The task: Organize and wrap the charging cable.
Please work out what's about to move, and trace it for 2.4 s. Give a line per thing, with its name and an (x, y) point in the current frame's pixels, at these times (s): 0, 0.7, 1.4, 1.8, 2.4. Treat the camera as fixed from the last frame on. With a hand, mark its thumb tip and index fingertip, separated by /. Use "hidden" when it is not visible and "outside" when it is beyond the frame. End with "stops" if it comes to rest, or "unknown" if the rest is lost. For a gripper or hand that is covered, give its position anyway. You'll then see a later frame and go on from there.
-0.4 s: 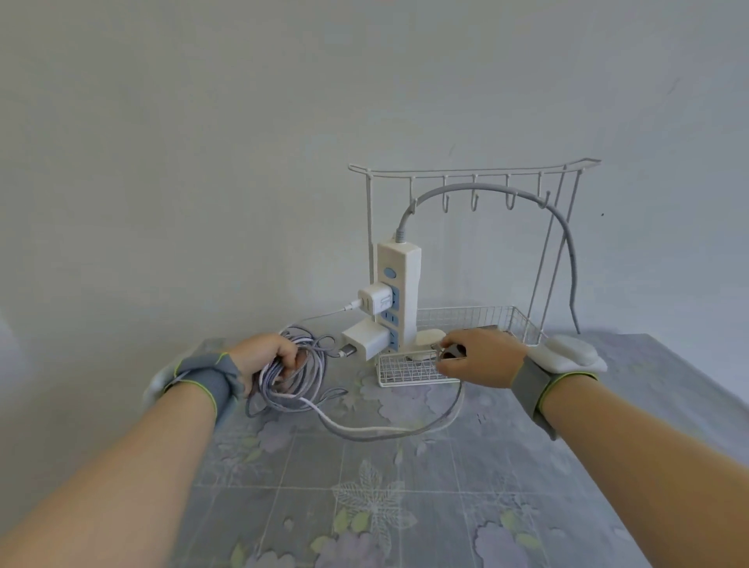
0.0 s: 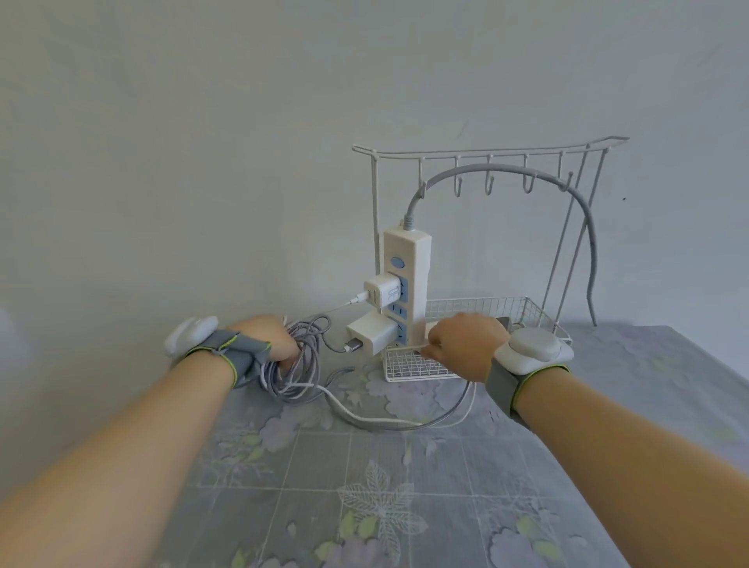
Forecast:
coiled grey and white charging cables: (295, 363) (332, 354) (338, 341) stops
left hand: (285, 353)/(277, 353) (319, 339)/(325, 354) (323, 317)/(317, 332) (313, 326)/(319, 322) (322, 302)/(322, 305)
right hand: (417, 343)/(438, 352) (416, 335)/(436, 342) (414, 333)/(437, 347) (452, 316)/(447, 328) (490, 311)/(483, 327)

